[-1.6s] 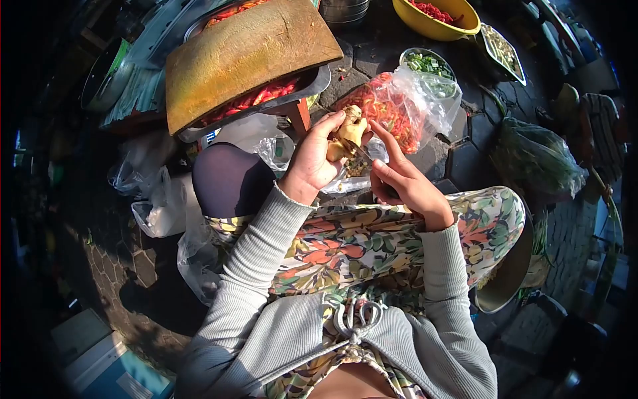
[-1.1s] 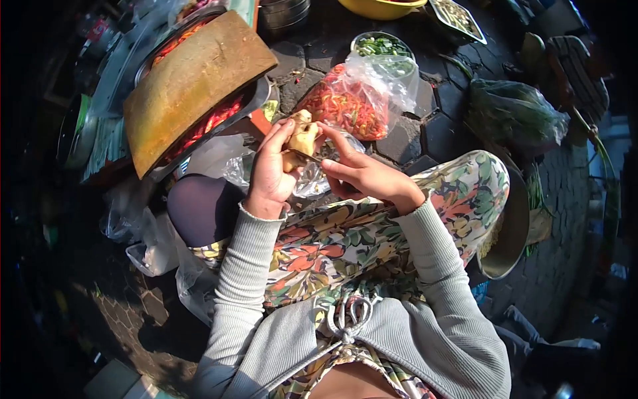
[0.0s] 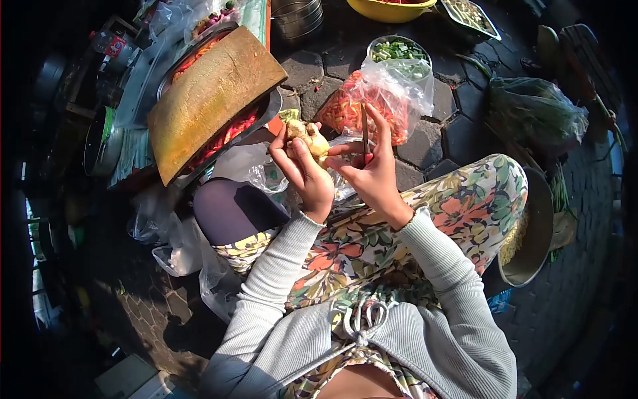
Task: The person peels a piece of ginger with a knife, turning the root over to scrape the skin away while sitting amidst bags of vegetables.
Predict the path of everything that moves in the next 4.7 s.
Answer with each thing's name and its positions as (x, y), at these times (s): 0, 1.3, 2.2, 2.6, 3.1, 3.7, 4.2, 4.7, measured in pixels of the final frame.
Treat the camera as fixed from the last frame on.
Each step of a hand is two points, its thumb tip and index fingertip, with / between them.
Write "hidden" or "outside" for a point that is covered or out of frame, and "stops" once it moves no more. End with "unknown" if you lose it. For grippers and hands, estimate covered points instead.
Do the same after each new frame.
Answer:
red-handled knife: (367, 148) (354, 144) (356, 156) (357, 149) (374, 148) (336, 174) stops
left hand: (295, 140)/(291, 126) (304, 148)/(293, 137) (308, 151)/(292, 138) (286, 140)/(288, 132) (290, 128)/(303, 119) (303, 131)/(327, 128) (303, 133)/(324, 120) (309, 135)/(328, 127)
right hand: (332, 162)/(368, 108) (328, 166)/(349, 120) (327, 161)/(357, 114) (334, 162)/(367, 110) (348, 164)/(357, 123) (338, 179)/(346, 124) (334, 185)/(340, 128) (332, 182)/(344, 124)

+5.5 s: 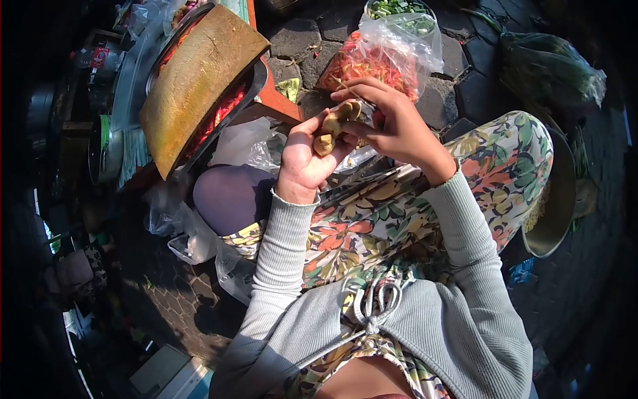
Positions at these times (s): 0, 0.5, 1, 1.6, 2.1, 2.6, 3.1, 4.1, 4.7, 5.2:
piece of ginger root: (335, 124) (312, 100) (297, 120) (299, 125) (298, 127) (303, 129) (309, 127) (284, 118) (309, 132) (255, 138)
red-handled knife: (365, 108) (373, 115) (333, 143) (335, 147) (334, 149) (336, 149) (340, 139) (368, 108) (380, 112) (321, 139)
left hand: (319, 108)/(339, 100) (303, 109)/(311, 100) (276, 115)/(295, 103) (281, 119)/(303, 104) (282, 122)/(297, 109) (290, 126)/(307, 116) (278, 113)/(313, 111) (269, 114)/(286, 101) (303, 121)/(306, 103) (218, 143)/(244, 104)
right hand: (348, 121)/(340, 94) (335, 115)/(338, 109) (335, 154)/(325, 88) (337, 159)/(320, 92) (336, 162)/(317, 97) (342, 162)/(320, 106) (341, 155)/(328, 99) (357, 110)/(342, 74) (348, 121)/(340, 108) (323, 149)/(331, 139)

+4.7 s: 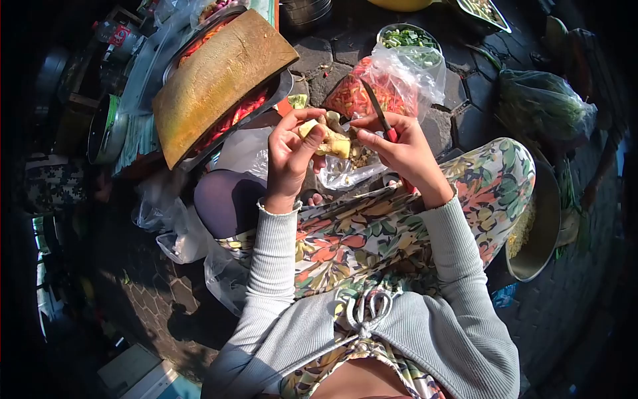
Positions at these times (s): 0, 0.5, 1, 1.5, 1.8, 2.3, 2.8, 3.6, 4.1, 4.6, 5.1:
piece of ginger root: (326, 139) (275, 138) (262, 147) (265, 146) (287, 136) (303, 145) (308, 152) (313, 159) (309, 157) (310, 153) (308, 151)
red-handled knife: (388, 130) (337, 145) (318, 174) (321, 171) (342, 162) (341, 174) (337, 180) (337, 177) (335, 186) stops
left hand: (324, 128)/(325, 114) (240, 136)/(270, 106) (219, 166)/(264, 116) (223, 156)/(273, 118) (262, 118)/(297, 104) (285, 121)/(320, 110) (302, 127)/(329, 117) (303, 130)/(336, 128) (299, 124)/(328, 119) (289, 123)/(320, 116) (289, 121)/(321, 113)
right hand: (360, 135)/(354, 123) (338, 154)/(345, 147) (320, 183)/(327, 174) (324, 179)/(332, 170) (338, 173)/(340, 152) (336, 183)/(339, 147) (337, 188)/(341, 152) (333, 188)/(342, 138) (334, 196)/(332, 123) (332, 194)/(342, 116) (332, 195)/(322, 129)

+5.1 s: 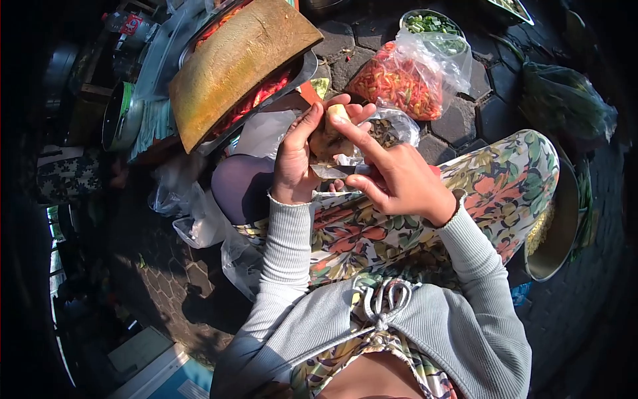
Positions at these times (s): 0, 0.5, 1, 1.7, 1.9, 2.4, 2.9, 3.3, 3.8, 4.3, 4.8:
piece of ginger root: (332, 135) (331, 132) (319, 137) (323, 134) (323, 133) (309, 141) (307, 138) (312, 139) (313, 143) stops
red-handled knife: (355, 171) (361, 157) (355, 171) (358, 165) (361, 157) (355, 160) (342, 179) (346, 177) (349, 176) stops
left hand: (312, 102)/(346, 96) (313, 101)/(343, 89) (293, 111)/(312, 86) (306, 111)/(326, 93) (309, 114)/(329, 91) (274, 106)/(303, 94) (283, 104)/(300, 89) (291, 103)/(309, 89) (292, 109)/(320, 94) (291, 111)/(315, 90) (296, 110)/(319, 94)
right hand: (356, 181)/(347, 111) (360, 169)/(349, 113) (357, 182)/(365, 94) (356, 178)/(365, 100) (360, 168)/(369, 98) (358, 164)/(371, 88) (340, 194)/(342, 123) (347, 191)/(340, 131) (351, 187)/(362, 109) (346, 193)/(348, 117) (349, 186)/(351, 113)

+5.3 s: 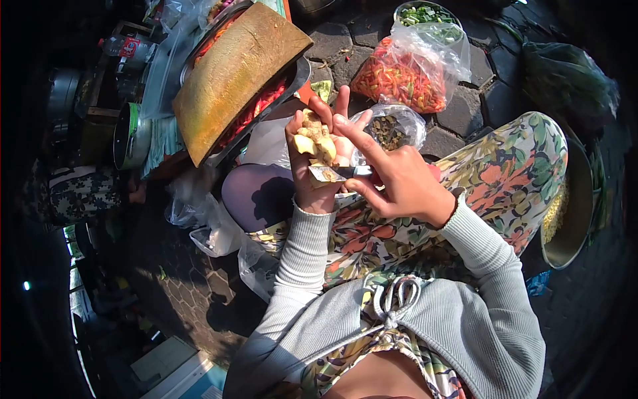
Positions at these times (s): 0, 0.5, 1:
red-handled knife: (353, 173) (356, 157) (372, 126)
right hand: (357, 183)/(345, 117) (359, 173)/(347, 110) (374, 137)/(362, 92)

